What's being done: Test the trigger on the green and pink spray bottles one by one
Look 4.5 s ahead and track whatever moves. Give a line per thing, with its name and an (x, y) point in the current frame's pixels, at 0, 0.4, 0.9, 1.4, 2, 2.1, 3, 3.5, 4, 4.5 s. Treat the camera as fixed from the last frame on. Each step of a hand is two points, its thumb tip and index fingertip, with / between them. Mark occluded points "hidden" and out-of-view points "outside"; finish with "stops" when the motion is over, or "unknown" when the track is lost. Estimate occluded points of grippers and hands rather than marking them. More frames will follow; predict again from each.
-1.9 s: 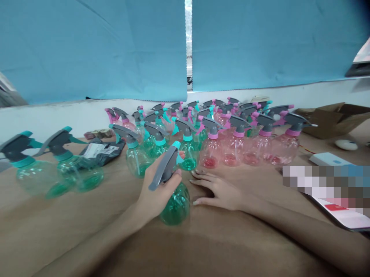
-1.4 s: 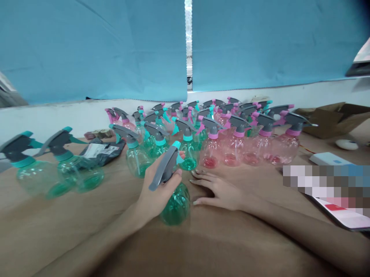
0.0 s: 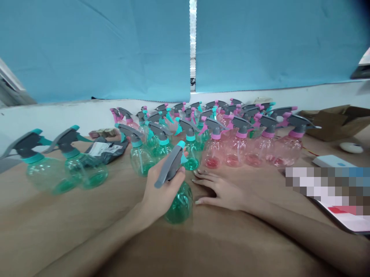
green spray bottle with grey trigger head: (178, 195) (176, 194) (137, 207) (100, 201) (115, 170) (114, 170) (114, 161) stops
green spray bottle with grey trigger head: (140, 154) (140, 154) (140, 154) (140, 154) (140, 154) (140, 154) (140, 154) (138, 159) (130, 188) (147, 207)
left hand: (183, 168)/(186, 154) (180, 171)/(184, 156) (140, 179)/(140, 160) (73, 193)/(71, 170) (72, 207)/(78, 197) (77, 206)/(82, 197) (93, 202)/(100, 194) (98, 202)/(105, 196) (116, 189)/(104, 163) (152, 177)/(153, 159)
right hand: (200, 206)/(193, 179) (198, 205)/(190, 179) (131, 237)/(141, 191) (78, 219)/(101, 183) (95, 179)/(117, 153) (95, 178)/(117, 152) (135, 164)/(147, 150) (129, 162)/(147, 150) (123, 191)/(141, 167) (138, 237)/(160, 186)

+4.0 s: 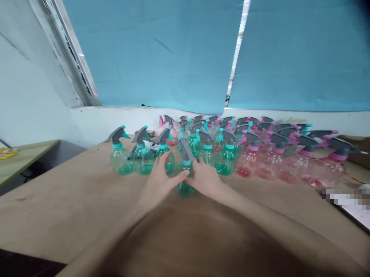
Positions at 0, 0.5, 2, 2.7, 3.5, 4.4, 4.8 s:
green spray bottle with grey trigger head: (187, 174) (205, 189) (232, 180) (232, 180) (229, 180) (225, 177) (224, 177)
left hand: (185, 171)/(172, 152) (212, 167)/(210, 153) (238, 164)/(244, 151) (236, 164)/(244, 150) (233, 163)/(236, 163) (231, 160)/(231, 149) (231, 159)/(230, 149)
right hand: (180, 175)/(190, 161) (199, 209)/(209, 177) (236, 190)/(228, 183) stops

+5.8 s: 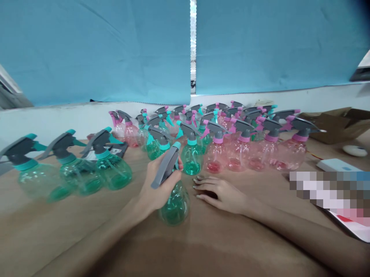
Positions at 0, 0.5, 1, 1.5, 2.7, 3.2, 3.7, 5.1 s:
green spray bottle with grey trigger head: (173, 196) (175, 193) (174, 194) (174, 195) (175, 192) (174, 192) (174, 193) (167, 204)
left hand: (178, 171)/(183, 166) (183, 166)/(183, 157) stops
right hand: (201, 198)/(193, 192) (201, 197)/(193, 192) (201, 198)/(193, 192) (201, 198)/(193, 192) (201, 198)/(193, 192) (201, 198)/(194, 192) (201, 198)/(193, 192) (188, 205)/(187, 182)

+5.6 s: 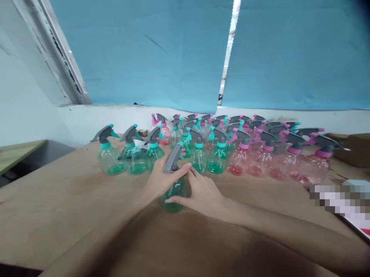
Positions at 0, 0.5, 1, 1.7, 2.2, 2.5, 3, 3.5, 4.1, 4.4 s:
green spray bottle with grey trigger head: (175, 185) (172, 171) (175, 159) (176, 155) stops
green spray bottle with grey trigger head: (198, 154) (198, 154) (198, 154) (198, 154) (198, 154) (197, 155) (200, 162) (201, 176) (211, 188) (215, 184)
left hand: (189, 164)/(185, 152) (161, 185)/(158, 169) (162, 193)/(166, 182) (167, 186)/(170, 179) (176, 185)/(178, 180) (181, 184)/(184, 180) (185, 175)/(185, 169) (217, 160)/(205, 143) (217, 165)/(223, 154) (221, 163)/(226, 157)
right hand: (169, 201)/(179, 168) (167, 179)/(177, 161) (172, 165)/(182, 152) (173, 161)/(181, 144) (205, 153)/(206, 148) (195, 154)/(202, 141) (192, 161)/(203, 147) (199, 181)/(207, 168) (235, 209)/(226, 182) (234, 206)/(224, 178)

